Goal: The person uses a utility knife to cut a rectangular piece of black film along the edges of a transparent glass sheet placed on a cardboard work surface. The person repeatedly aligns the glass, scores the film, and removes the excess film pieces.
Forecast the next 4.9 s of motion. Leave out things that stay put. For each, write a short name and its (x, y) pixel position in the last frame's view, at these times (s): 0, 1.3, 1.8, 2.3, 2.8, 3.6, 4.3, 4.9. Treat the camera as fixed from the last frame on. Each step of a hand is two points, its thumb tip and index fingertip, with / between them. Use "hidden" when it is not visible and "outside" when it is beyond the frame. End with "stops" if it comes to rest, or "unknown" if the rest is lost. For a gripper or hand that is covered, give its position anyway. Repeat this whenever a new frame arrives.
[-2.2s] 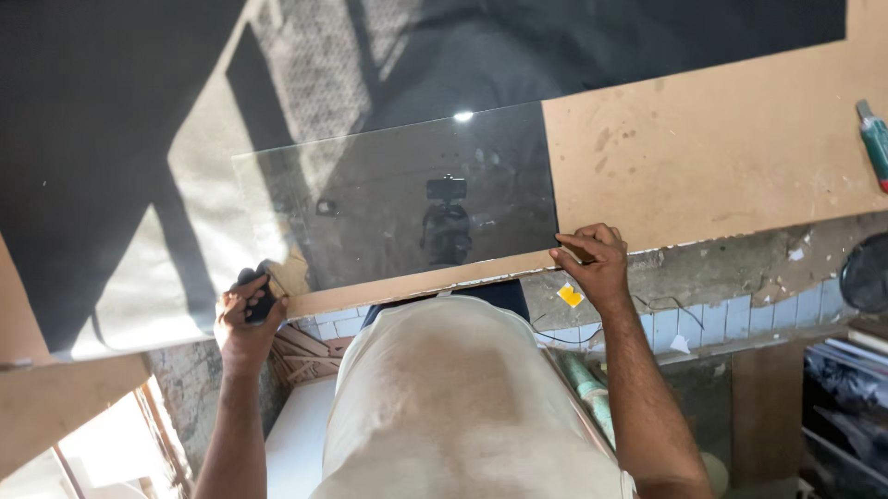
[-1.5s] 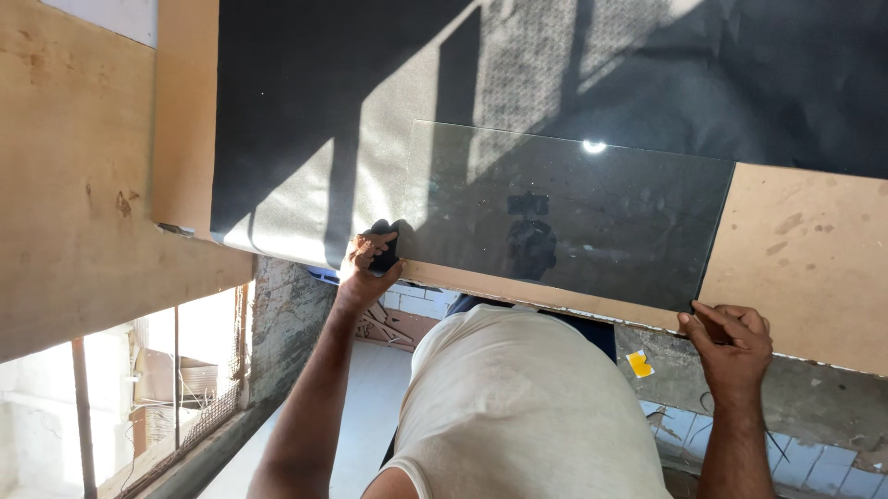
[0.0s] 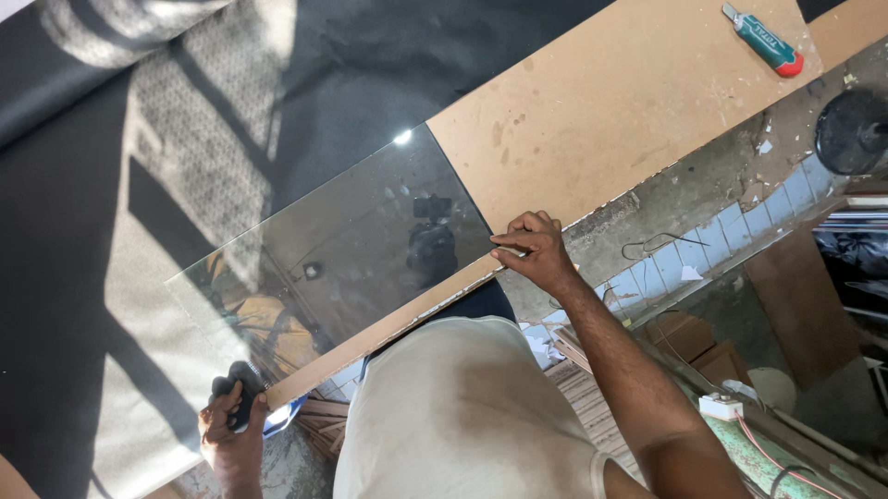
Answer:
transparent glass sheet: (340, 263) (318, 276) stops
teal and red utility knife: (764, 42) (674, 60) (438, 150) (437, 155) (461, 193) (534, 230) (583, 194) (535, 186)
thin sliver of black film: hidden hidden hidden hidden (429, 154) (429, 154) (510, 169) hidden
left hand: (264, 400)/(242, 389) (423, 263)/(386, 200) (415, 244)/(399, 174) (413, 245)/(404, 174) (412, 246)/(404, 174) (426, 246)/(401, 170) (409, 242)/(401, 167) (407, 239)/(398, 168)
right hand: (495, 256)/(495, 243) (672, 71)/(675, 64) (443, 169)/(439, 136) (442, 170)/(434, 135) (463, 206)/(454, 175) (528, 236)/(540, 207) (576, 202)/(592, 203) (521, 201)/(544, 185)

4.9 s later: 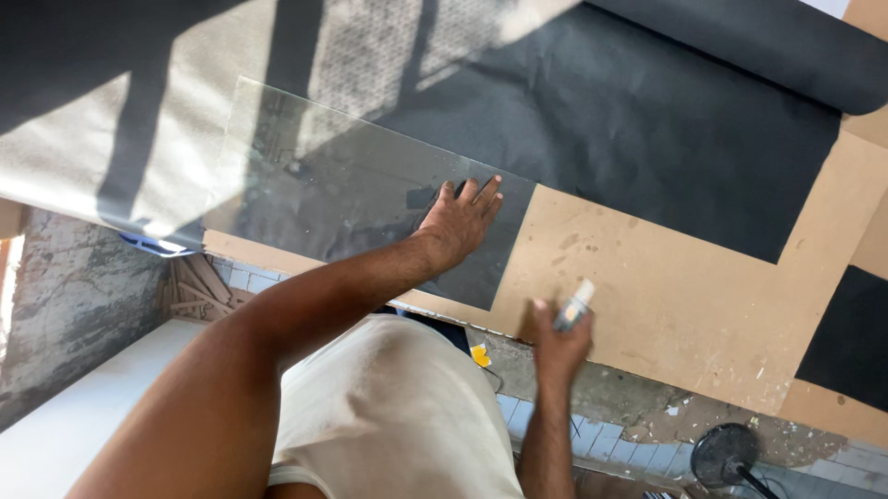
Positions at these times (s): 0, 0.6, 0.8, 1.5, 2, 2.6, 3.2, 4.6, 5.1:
teal and red utility knife: (573, 309) (518, 270) (521, 272) (443, 162) (306, 107) (338, 118) (513, 188) (507, 323) (262, 252)
left hand: (447, 244)/(495, 194) (461, 257)/(464, 182) (395, 208)/(356, 132) (349, 198)/(317, 140) (349, 201)/(323, 154) (342, 196)/(321, 152) (352, 213)/(306, 139) (331, 196)/(337, 137) (323, 184)/(355, 150)
right hand: (540, 301)/(564, 306) (478, 277)/(506, 276) (479, 279)/(507, 279) (415, 166)/(420, 164) (298, 108)/(278, 91) (323, 121)/(301, 103) (499, 184)/(480, 166) (489, 316)/(502, 302) (242, 245)/(263, 230)

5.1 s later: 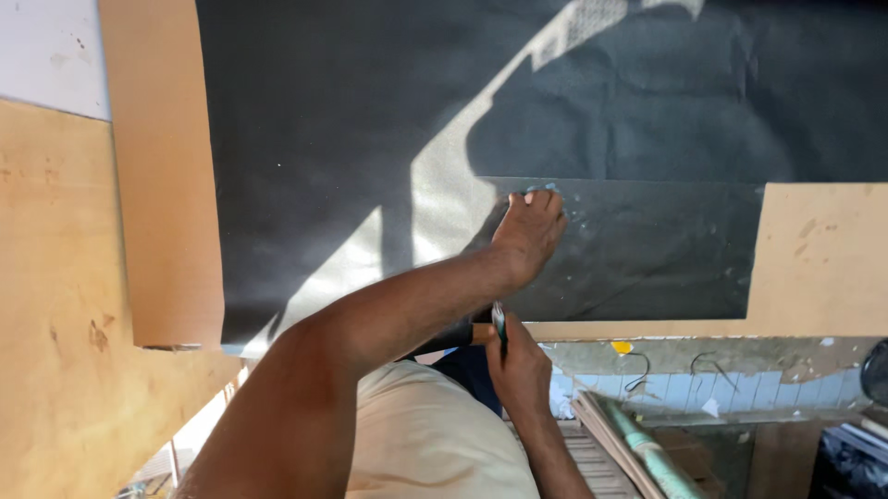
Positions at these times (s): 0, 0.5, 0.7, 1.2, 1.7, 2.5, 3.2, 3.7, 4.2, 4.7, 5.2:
transparent glass sheet: (617, 249) (617, 249) (617, 249) (617, 249) (617, 249) (617, 249) (617, 249) (635, 267) (669, 274) (665, 271) (670, 259)
teal and red utility knife: (501, 330) (474, 206) (475, 209) (474, 217) (468, 339) (538, 384) (831, 293) (841, 272) stops
rectangular piece of black film: hidden hidden hidden hidden (618, 253) (618, 253) (618, 253) (610, 257) (647, 267) (656, 260) (664, 253)
left hand: (532, 250)/(554, 210) (508, 234)/(528, 204) (521, 260)/(557, 223) (528, 256)/(557, 224) (522, 269)/(565, 222) (507, 248)/(541, 213) (461, 305)/(446, 256) (470, 298)/(464, 251) (466, 308)/(464, 260) (463, 308)/(455, 264) (466, 302)/(448, 267)
right hand: (494, 331)/(502, 311) (469, 220)/(484, 199) (470, 221)/(487, 198) (458, 230)/(484, 205) (462, 337)/(477, 313) (522, 377)/(547, 355) (768, 300)/(803, 283) (743, 270)/(725, 274) (802, 276)/(743, 272) (828, 248)/(725, 243) (829, 222)/(735, 228)

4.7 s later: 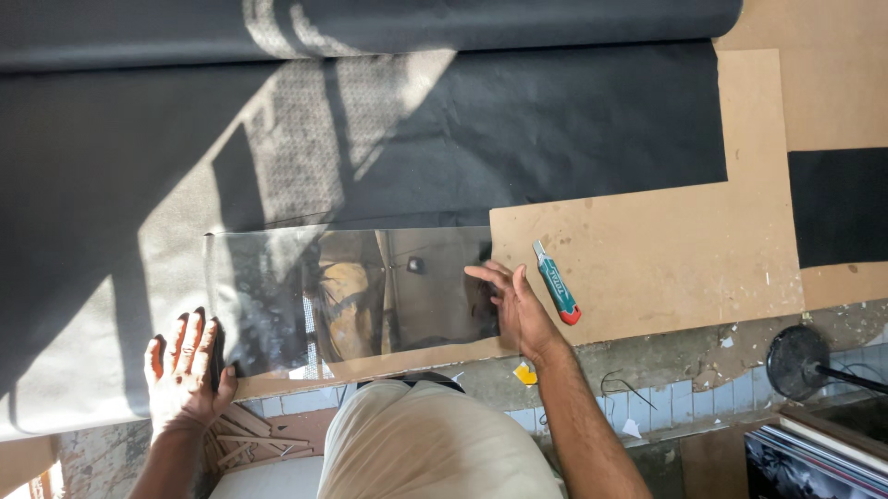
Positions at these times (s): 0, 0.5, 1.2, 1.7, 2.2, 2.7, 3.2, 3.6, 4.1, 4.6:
transparent glass sheet: (354, 305) (354, 295) (369, 306) (376, 298) (386, 300) (365, 299) stops
rectangular piece of black film: (354, 295) (345, 287) (371, 313) (369, 314) (386, 310) (419, 310) (427, 312) (586, 280) (802, 295) outside
left hand: (229, 366)/(212, 322) (230, 359)/(208, 327) (214, 346)/(200, 329) (194, 321)/(185, 313) (213, 299)/(165, 285) (227, 239)/(210, 214) (212, 321)/(173, 311) (217, 328)/(172, 324) (528, 271)/(492, 244) (758, 248)/(727, 209)
right hand: (528, 263)/(468, 269) (523, 240)/(450, 255) (516, 283)/(495, 271) (494, 271)/(478, 269) (506, 286)/(509, 295) (540, 313)/(553, 332) (542, 296)/(555, 309) (709, 289)/(709, 292) outside outside

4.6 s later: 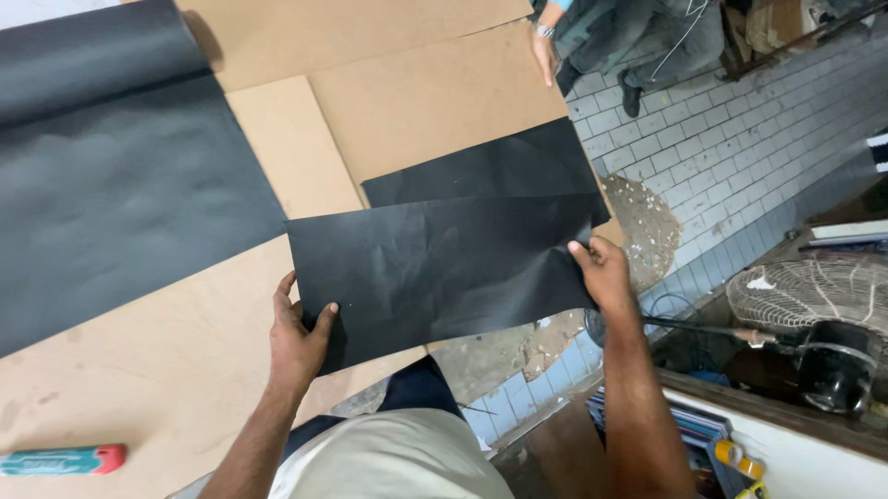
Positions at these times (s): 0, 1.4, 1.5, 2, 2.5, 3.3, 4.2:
transparent glass sheet: outside outside outside outside outside (2, 383) (126, 349)
teal and red utility knife: (62, 460) hidden hidden (284, 343) (328, 296) (328, 296) (378, 221)
rectangular piece of black film: (444, 277) (404, 246) stops
roll of black film: (90, 62) (90, 62) (90, 62) (90, 62) (90, 62) (90, 62) outside
left hand: (334, 309)/(289, 274) (77, 415)/outside (128, 396)/(20, 417) outside outside outside outside
right hand: (568, 243)/(579, 256) (367, 312)/(374, 291) (297, 353)/(298, 326) (277, 374)/(284, 334) (175, 447)/(197, 404) (242, 339)/(251, 306) (341, 220)/(352, 220)

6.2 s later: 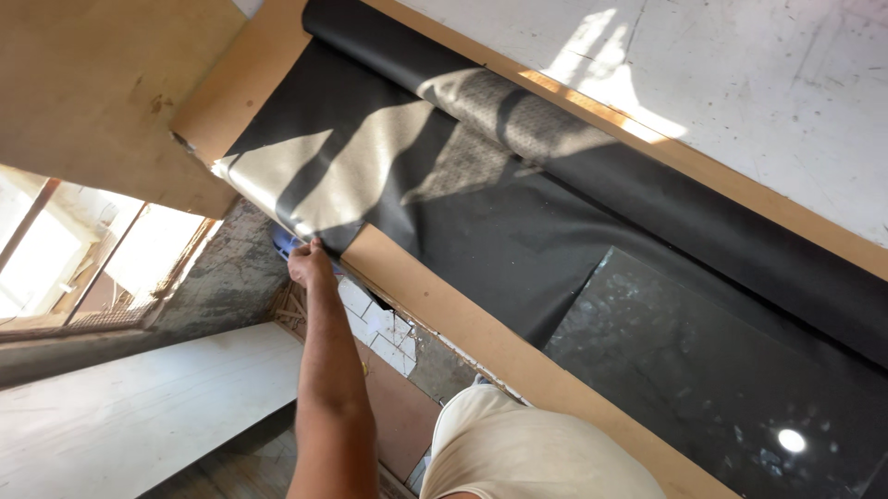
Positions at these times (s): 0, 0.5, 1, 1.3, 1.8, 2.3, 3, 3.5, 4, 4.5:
transparent glass sheet: (721, 388) (721, 388) (721, 388) (716, 395) (755, 412) (764, 416) (766, 426) stops
roll of black film: (583, 159) (669, 184) (666, 219) (596, 207) stops
right hand: (818, 462)/(833, 474) outside outside outside outside outside outside outside stops

